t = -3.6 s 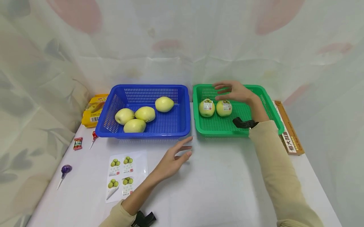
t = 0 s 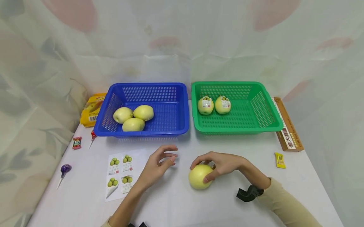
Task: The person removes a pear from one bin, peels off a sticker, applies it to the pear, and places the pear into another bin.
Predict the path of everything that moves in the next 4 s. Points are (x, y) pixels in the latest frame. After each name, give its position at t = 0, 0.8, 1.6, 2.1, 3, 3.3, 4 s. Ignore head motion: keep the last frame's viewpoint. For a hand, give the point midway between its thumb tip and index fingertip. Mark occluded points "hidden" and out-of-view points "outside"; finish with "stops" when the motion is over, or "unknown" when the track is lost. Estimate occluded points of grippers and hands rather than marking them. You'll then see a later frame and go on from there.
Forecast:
yellow pear: (201, 177) (195, 173) stops
white pear label sticker: (127, 163) (127, 163) (127, 163) (128, 161) (148, 182) (189, 181) (195, 173)
left hand: (172, 154) (179, 166) (105, 173) (118, 175) (120, 173) (138, 170) (186, 171)
right hand: (194, 176) (190, 170) (140, 173) (121, 159) (142, 170) (188, 175) (191, 170)

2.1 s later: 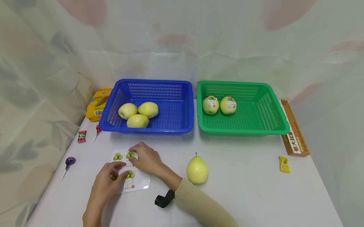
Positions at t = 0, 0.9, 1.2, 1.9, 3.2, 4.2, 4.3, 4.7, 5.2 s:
white pear label sticker: (131, 158) (151, 180) (192, 181) (198, 172) (198, 169) (196, 170) (196, 170) (195, 172) (196, 169)
left hand: (121, 170) (123, 169) (141, 166) (189, 170) (195, 168) (189, 160) (188, 160) (191, 166) (186, 164)
right hand: (125, 155) (146, 167) (191, 174) (194, 169) (198, 172) (196, 170) (196, 170) (195, 171) (188, 170)

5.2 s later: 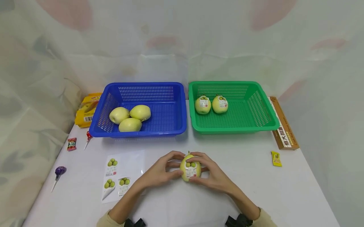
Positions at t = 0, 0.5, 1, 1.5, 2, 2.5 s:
yellow pear: (191, 168) (207, 146) (239, 102) (236, 104) stops
white pear label sticker: (191, 169) (212, 146) (242, 99) (237, 101) (239, 101) (239, 103)
left hand: (181, 165) (183, 147) (195, 139) unknown
right hand: (184, 171) (206, 147) (234, 98) (231, 101) (233, 100) (230, 89)

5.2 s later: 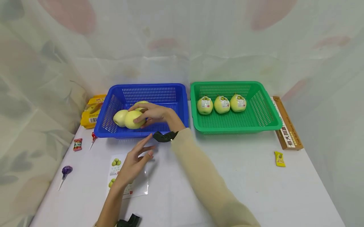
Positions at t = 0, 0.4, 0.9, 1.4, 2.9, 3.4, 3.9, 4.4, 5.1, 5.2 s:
yellow pear: (135, 120) (162, 125) (195, 176) (191, 165) stops
white pear label sticker: (128, 188) (128, 188) (128, 188) (128, 188) (128, 188) (127, 186) (127, 188) (167, 187) (192, 165) (191, 165)
left hand: (148, 144) (148, 144) (168, 155) (178, 165) (108, 170) (112, 186) (113, 186) (116, 186) (181, 165) (182, 165)
right hand: (126, 117) (156, 124) (189, 175) (194, 157) (144, 177) (120, 179) (122, 182) (163, 179) (189, 164) (188, 164)

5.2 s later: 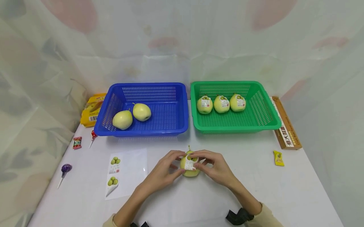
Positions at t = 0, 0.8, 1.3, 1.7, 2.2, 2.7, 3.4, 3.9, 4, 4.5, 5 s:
right hand: (188, 163) (188, 165) (188, 165) (187, 166) (190, 161) (190, 153) (186, 165) (186, 166) (186, 164) (188, 155) (190, 161)

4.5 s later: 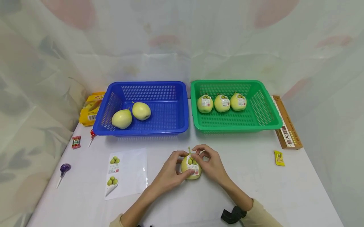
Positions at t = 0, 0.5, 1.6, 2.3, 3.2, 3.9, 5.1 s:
yellow pear: (192, 166) (191, 167) (186, 172) (186, 170) (211, 123) (209, 120) (208, 120)
white pear label sticker: (193, 166) (192, 167) (187, 174) (188, 170) (215, 121) (209, 117) hidden
left hand: (188, 163) (185, 162) (181, 159) (181, 159) (189, 144) (196, 138) (157, 144)
right hand: (189, 155) (190, 161) (186, 173) (186, 175) (206, 124) (201, 119) (175, 105)

